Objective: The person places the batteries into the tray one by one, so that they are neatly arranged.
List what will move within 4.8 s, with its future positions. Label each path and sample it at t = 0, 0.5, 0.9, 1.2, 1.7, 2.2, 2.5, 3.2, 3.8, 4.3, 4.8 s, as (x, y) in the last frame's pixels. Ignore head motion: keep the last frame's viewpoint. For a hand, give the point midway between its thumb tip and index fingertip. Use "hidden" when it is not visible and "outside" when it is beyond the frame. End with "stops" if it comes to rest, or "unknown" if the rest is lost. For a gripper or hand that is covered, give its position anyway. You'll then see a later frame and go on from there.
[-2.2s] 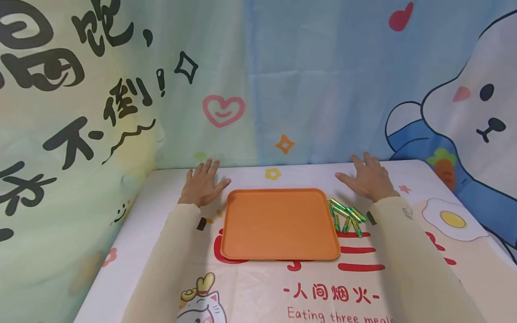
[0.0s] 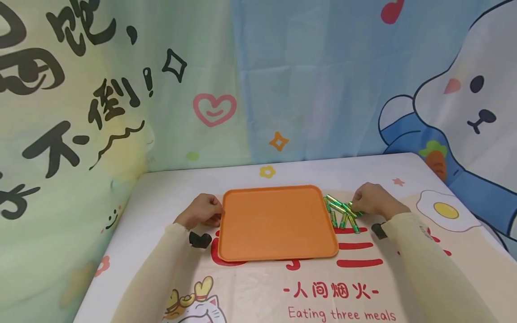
green and gold battery: (355, 209) (332, 188) (292, 184) (272, 189) (246, 199) (231, 205) stops
right hand: (356, 207) (337, 190) (298, 185) (277, 188) (253, 198) (241, 201) stops

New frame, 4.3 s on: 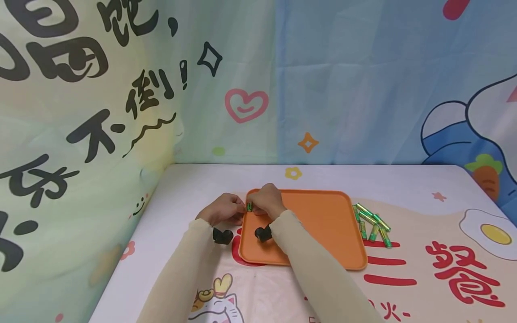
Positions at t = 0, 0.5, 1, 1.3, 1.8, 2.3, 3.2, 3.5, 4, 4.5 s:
green and gold battery: (364, 210) (364, 210) (364, 210) (364, 210) (364, 210) (364, 210) (360, 205) (348, 202) (319, 199) (297, 200)
right hand: (259, 202) (261, 201) (278, 195) (309, 193) (359, 196) (369, 206) (362, 202) (351, 199) (323, 195) (301, 197)

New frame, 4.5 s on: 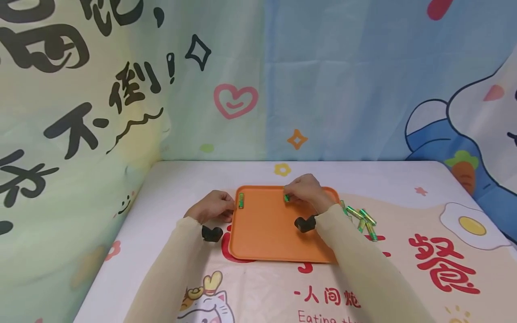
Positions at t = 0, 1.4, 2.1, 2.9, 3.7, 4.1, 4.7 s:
green and gold battery: (287, 196) (249, 200) stops
right hand: (291, 193) (256, 196) (254, 197) (254, 198) (254, 197) (254, 197) (272, 192)

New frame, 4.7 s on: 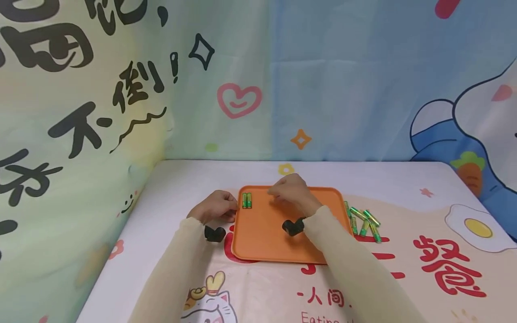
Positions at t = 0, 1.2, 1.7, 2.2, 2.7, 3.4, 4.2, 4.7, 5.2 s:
green and gold battery: (372, 218) (373, 220) (372, 218) (368, 213) (345, 205) (298, 202) (267, 202) (258, 201) (256, 200)
right hand: (275, 192) (372, 214) (373, 217) (369, 212) (347, 204) (305, 201) (274, 198) (265, 198) (263, 197)

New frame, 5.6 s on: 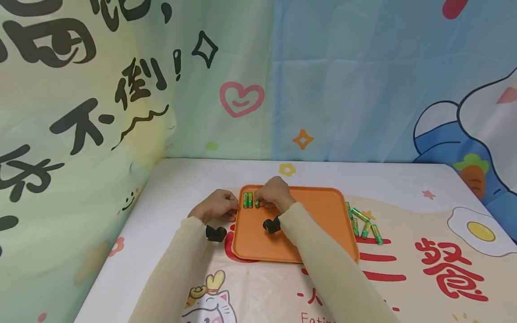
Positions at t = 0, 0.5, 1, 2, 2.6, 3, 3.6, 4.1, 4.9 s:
right hand: (267, 197) (266, 198) (265, 198) (269, 196) (286, 192) (319, 197) (381, 221) (386, 232) (385, 236)

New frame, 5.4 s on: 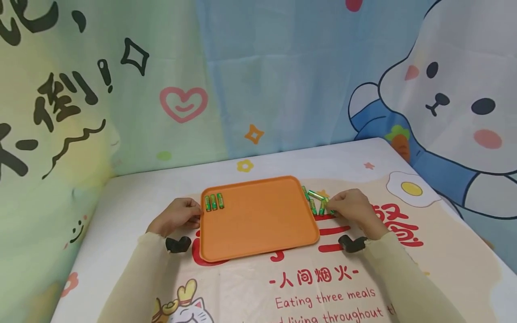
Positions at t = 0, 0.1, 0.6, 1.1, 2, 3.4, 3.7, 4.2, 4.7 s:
green and gold battery: (330, 208) (327, 206) (302, 197) (276, 193) (239, 195) (226, 200) (225, 200) stops
right hand: (332, 207) (329, 206) (306, 198) (283, 195) (245, 195) (236, 195) stops

